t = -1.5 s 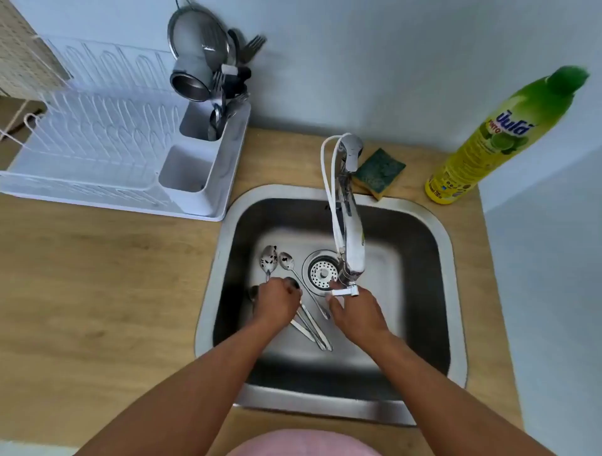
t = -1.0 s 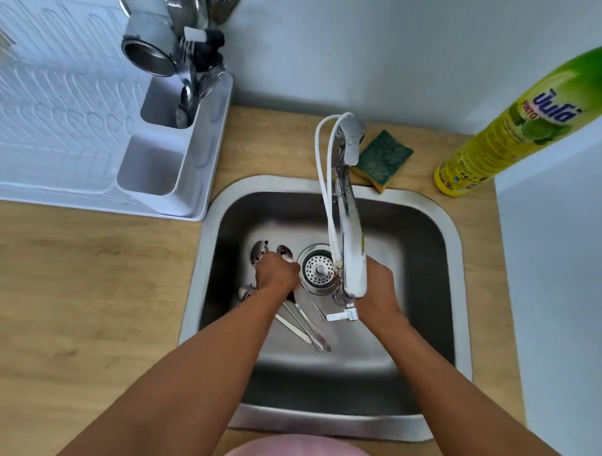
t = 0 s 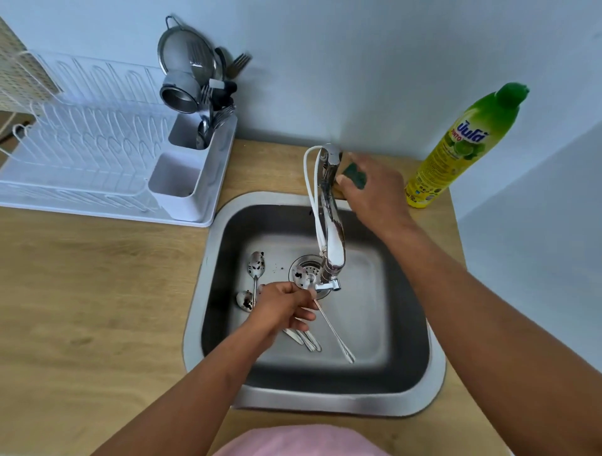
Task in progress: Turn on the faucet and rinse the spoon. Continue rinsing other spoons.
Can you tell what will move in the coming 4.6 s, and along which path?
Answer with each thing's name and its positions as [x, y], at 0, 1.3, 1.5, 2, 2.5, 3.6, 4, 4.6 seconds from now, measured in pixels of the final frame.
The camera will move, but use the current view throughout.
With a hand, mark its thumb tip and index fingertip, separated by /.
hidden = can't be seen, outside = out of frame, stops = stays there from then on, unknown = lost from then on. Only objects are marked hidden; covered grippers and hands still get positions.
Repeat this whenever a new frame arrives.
small steel teaspoon: [326, 320] [325, 319] [331, 324] [315, 318] [329, 326] [314, 317] [321, 300] [360, 314]
large steel spoon: [310, 338] [310, 338] [310, 338] [310, 338] [310, 338] [310, 338] [310, 338] [295, 315]
left hand: [313, 294]/[312, 299] [321, 268]/[329, 267] [326, 263]/[335, 266] [306, 268]/[308, 266] [318, 282]/[326, 280] [315, 277]/[321, 268] [280, 294]/[288, 297] [291, 306]/[288, 314]
right hand: [343, 187]/[350, 170] [323, 281]/[310, 281] [325, 279]/[316, 282] [310, 279]/[304, 275] [326, 288]/[324, 292] [315, 283]/[307, 290] [309, 292]/[308, 300] [356, 285]/[359, 302]

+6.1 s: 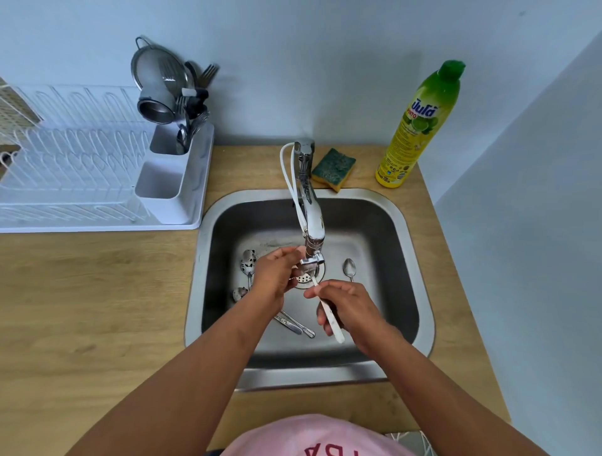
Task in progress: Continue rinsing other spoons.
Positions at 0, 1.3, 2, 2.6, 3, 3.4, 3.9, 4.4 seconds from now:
large steel spoon: [323, 303] [319, 305] [318, 306] [304, 296] [315, 293] [365, 285] [359, 277] [359, 277]
steel spoon with patterned handle: [249, 274] [249, 274] [249, 274] [249, 274] [252, 275] [276, 266] [307, 294] [320, 288]
left hand: [300, 256]/[303, 252] [301, 251]/[308, 257] [309, 263]/[316, 261] [245, 279]/[251, 282] [256, 276]/[248, 280] [276, 265]/[273, 272] [302, 284]/[300, 288] [312, 270]/[313, 271]
right hand: [318, 288]/[305, 296] [313, 274]/[300, 286] [313, 286]/[310, 287] [305, 275]/[301, 276] [310, 281]/[305, 283] [370, 283]/[369, 281] [315, 281]/[315, 286] [313, 275]/[306, 279]

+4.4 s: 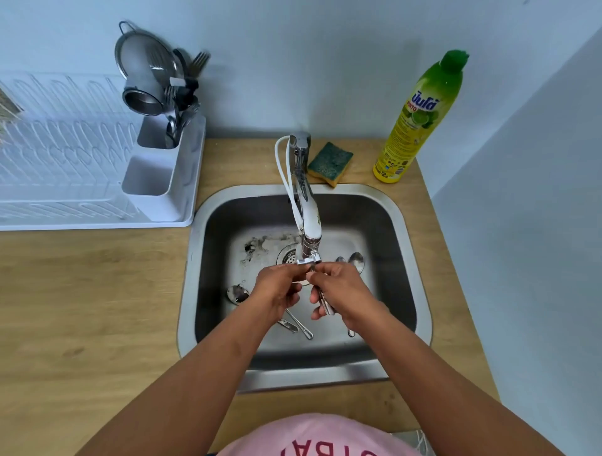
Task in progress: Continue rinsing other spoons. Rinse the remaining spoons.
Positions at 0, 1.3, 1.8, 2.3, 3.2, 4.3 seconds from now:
steel spoon with patterned handle: [317, 289] [309, 288] [309, 297] [315, 284] [331, 253] [353, 269]
slim steel spoon: [293, 318] [293, 318] [293, 318] [293, 318] [292, 299] [306, 275]
left hand: [308, 269]/[309, 270] [306, 263]/[305, 263] [296, 251]/[304, 255] [298, 253]/[304, 253] [287, 289]/[285, 298] [292, 271]/[302, 279]
right hand: [309, 274]/[302, 278] [307, 278]/[304, 280] [304, 277]/[289, 295] [305, 272]/[300, 271] [326, 258]/[322, 255] [299, 265]/[293, 271]

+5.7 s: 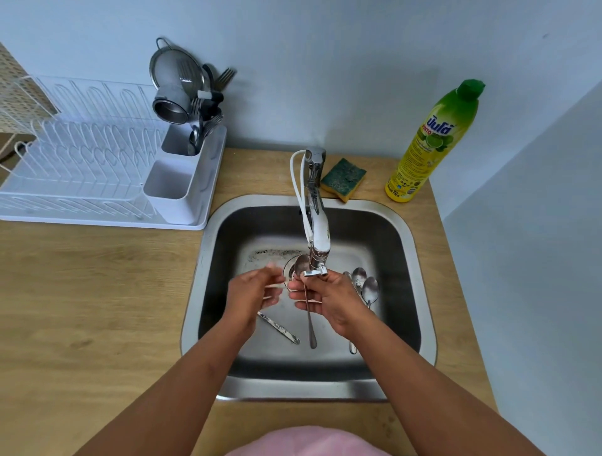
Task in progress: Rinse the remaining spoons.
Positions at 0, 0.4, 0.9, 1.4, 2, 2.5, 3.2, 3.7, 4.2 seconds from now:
slim steel spoon: [307, 301] [314, 287] [373, 306] hidden hidden hidden hidden hidden hidden
steel spoon with wide ornate handle: [268, 322] [268, 322] [275, 309] [316, 299] [325, 305] [316, 305] [320, 297] [307, 303] [307, 307]
left hand: [272, 276]/[279, 280] [266, 313]/[261, 321] [275, 302]/[273, 306] [312, 285]/[308, 293] [301, 272]/[308, 263] [300, 256]/[307, 261] [303, 259]/[311, 263] [309, 277]/[318, 270] [310, 278]/[318, 278]
right hand: [303, 277]/[296, 277] [310, 285]/[305, 291] [373, 299]/[374, 290] [307, 303]/[305, 305] [319, 299]/[304, 302] [308, 283]/[302, 282] [309, 282]/[308, 293] stops

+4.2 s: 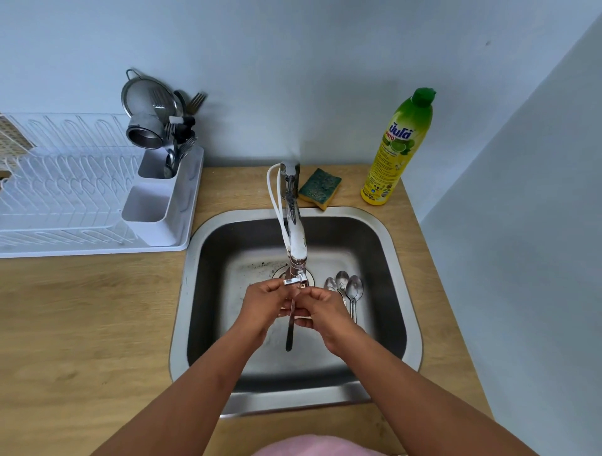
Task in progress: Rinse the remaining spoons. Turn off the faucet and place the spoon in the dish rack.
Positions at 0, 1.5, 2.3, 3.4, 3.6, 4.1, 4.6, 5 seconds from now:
bunch of steel spoons: hidden [295, 304] [301, 328] [285, 291] [291, 292] [300, 308] [295, 301] [299, 303]
left hand: [294, 286]/[301, 285] [282, 306]/[285, 306] [289, 299]/[296, 302] [291, 290]/[299, 284] [297, 282]/[301, 282] [310, 291]/[306, 286] [295, 283]/[300, 278] [308, 295]/[313, 297]
right hand: [291, 293]/[290, 299] [299, 301]/[291, 304] [302, 317]/[293, 327] [297, 320]/[294, 279] [298, 316]/[302, 297] [297, 320]/[290, 330] [293, 326]/[293, 332] [298, 336]/[295, 332]

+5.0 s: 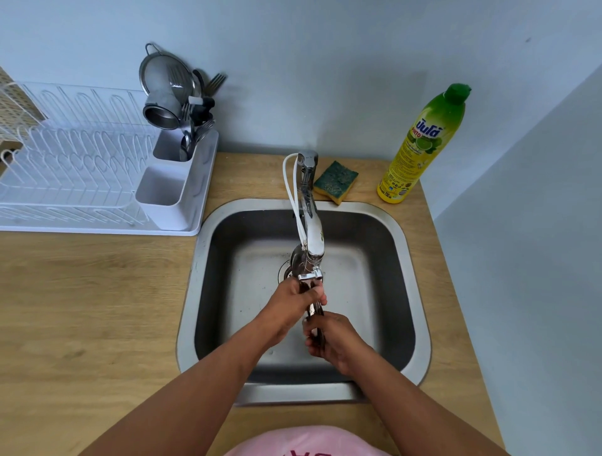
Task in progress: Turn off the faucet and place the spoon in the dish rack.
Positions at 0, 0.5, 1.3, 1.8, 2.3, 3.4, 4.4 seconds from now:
bunch of steel spoons: [309, 298] [306, 302] [305, 312] [285, 302] [258, 297] [253, 266] [225, 234]
left hand: [320, 291]/[325, 293] [313, 285]/[320, 298] [312, 295]/[316, 299] [291, 286]/[296, 294] [269, 288]/[273, 295] [258, 272]/[262, 283] [224, 245]/[231, 237]
right hand: [306, 331]/[302, 326] [299, 328]/[295, 327] [308, 172]/[305, 162] [342, 217]/[331, 221] [259, 343]/[255, 337] [246, 294]/[247, 298] [219, 258]/[218, 270]

